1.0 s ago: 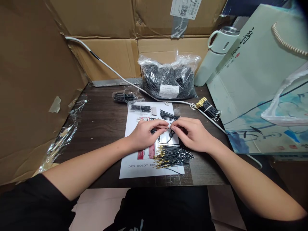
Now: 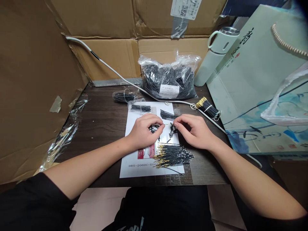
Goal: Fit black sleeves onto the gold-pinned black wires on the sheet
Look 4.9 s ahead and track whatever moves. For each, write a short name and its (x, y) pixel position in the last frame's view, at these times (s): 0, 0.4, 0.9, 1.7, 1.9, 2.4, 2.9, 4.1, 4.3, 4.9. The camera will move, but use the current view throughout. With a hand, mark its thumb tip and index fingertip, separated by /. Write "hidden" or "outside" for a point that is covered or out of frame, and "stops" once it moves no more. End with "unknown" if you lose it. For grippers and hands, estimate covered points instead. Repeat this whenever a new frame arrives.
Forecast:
short black sleeve: hidden hidden hidden (160, 125) (162, 122) (166, 122) (166, 123) stops
left hand: (164, 126)/(164, 127) (157, 129)/(161, 127) (155, 129)/(156, 129) (159, 126)/(160, 127) (160, 124)/(162, 123) (163, 123)/(166, 124) (164, 124)/(167, 124) (165, 126)/(167, 124) stops
right hand: (176, 124)/(175, 127) (177, 123)/(176, 127) (176, 125)/(175, 127) (174, 128)/(170, 130) (172, 131)/(169, 134) (176, 124)/(174, 126) (175, 125)/(173, 127) (174, 127)/(170, 129) stops

